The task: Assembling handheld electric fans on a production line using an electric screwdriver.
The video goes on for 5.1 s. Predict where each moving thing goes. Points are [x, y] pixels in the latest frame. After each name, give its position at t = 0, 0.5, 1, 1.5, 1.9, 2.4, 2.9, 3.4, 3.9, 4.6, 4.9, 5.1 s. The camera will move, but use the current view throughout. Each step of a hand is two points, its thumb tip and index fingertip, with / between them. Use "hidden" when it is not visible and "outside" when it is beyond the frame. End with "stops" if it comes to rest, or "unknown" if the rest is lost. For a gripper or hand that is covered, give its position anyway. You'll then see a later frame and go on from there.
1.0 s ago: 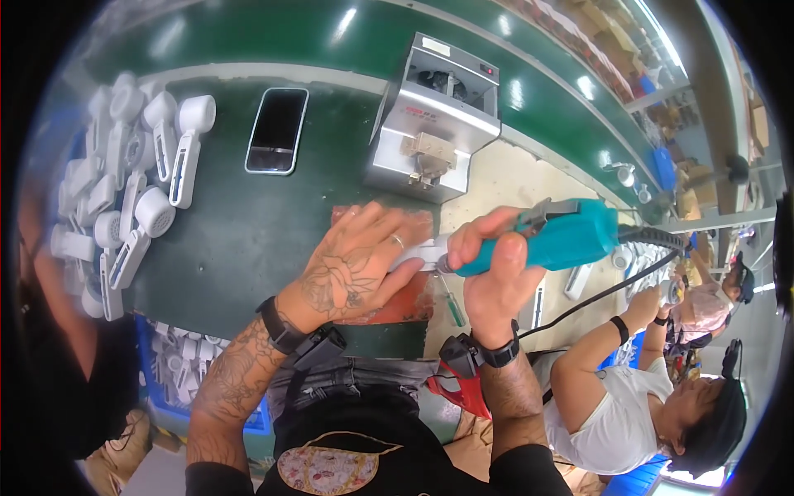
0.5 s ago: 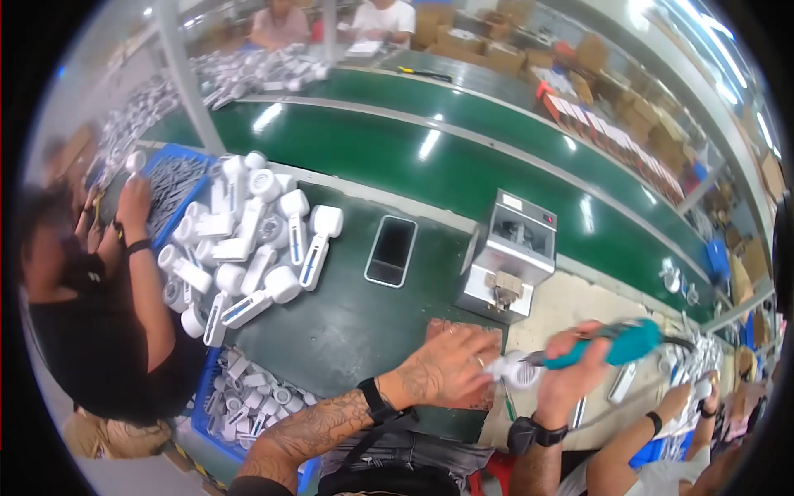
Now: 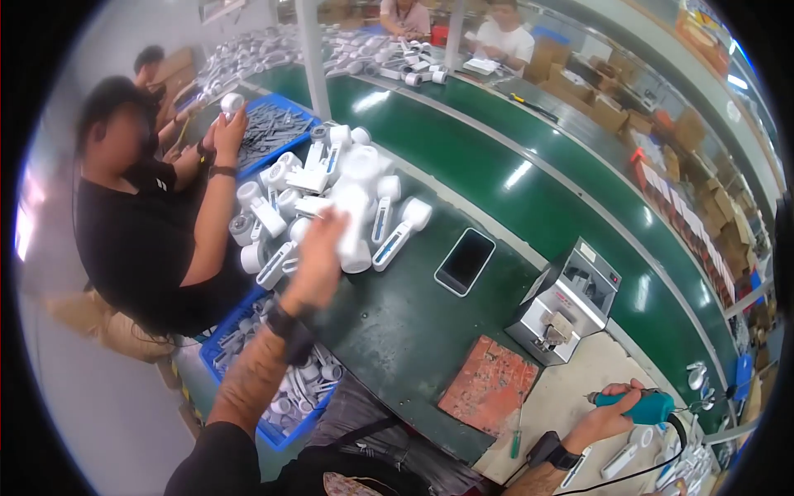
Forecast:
teal electric screwdriver: [638, 404] [625, 399] outside [599, 488] [639, 431] [619, 322] [620, 380] [608, 381] [625, 327] [607, 403] [597, 397] [608, 395]
white handheld fan: [576, 467] [576, 467] [587, 447] [568, 416] [535, 399] [516, 394] [525, 394] [525, 395] [520, 389] [524, 391] [519, 388] [526, 388]
left hand: [354, 221]/[359, 213] [473, 265]/[477, 240] [585, 463]/[575, 443] [555, 422]/[562, 404] [524, 402]/[530, 385] [514, 408]/[525, 382] [515, 404]/[529, 379] [516, 404]/[528, 378] [513, 399]/[531, 375] stops
right hand: [640, 393]/[633, 384] [609, 385]/[612, 374] outside/[567, 484] [585, 487]/[584, 459] [634, 432]/[619, 400] [601, 308]/[590, 306] [607, 371]/[590, 356] [589, 373]/[574, 370] [613, 311]/[598, 309] [593, 397]/[580, 377] [582, 393]/[567, 383] [584, 395]/[571, 386]

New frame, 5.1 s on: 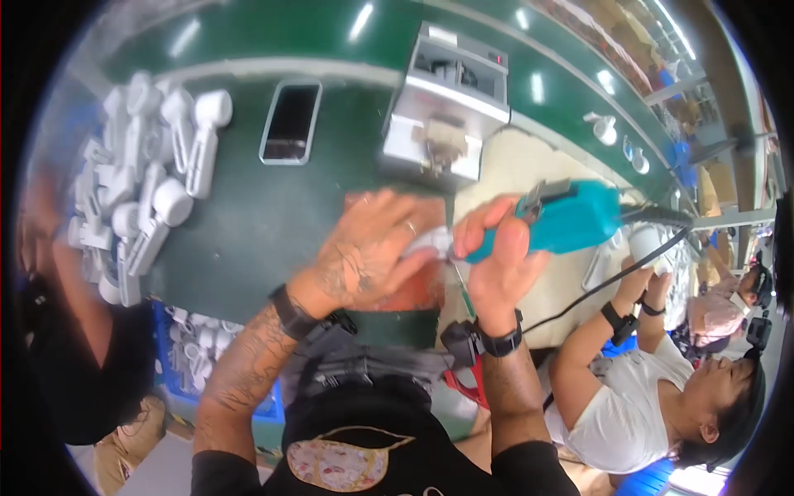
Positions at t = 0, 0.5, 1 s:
teal electric screwdriver: [551, 222] [632, 229] [563, 218]
white handheld fan: [431, 243] [427, 261] [97, 171]
left hand: [423, 255]/[434, 218] [398, 273]/[402, 235] [101, 173]/[90, 173]
right hand: [512, 235]/[489, 222] [643, 214]/[615, 188] [556, 207]/[545, 191]

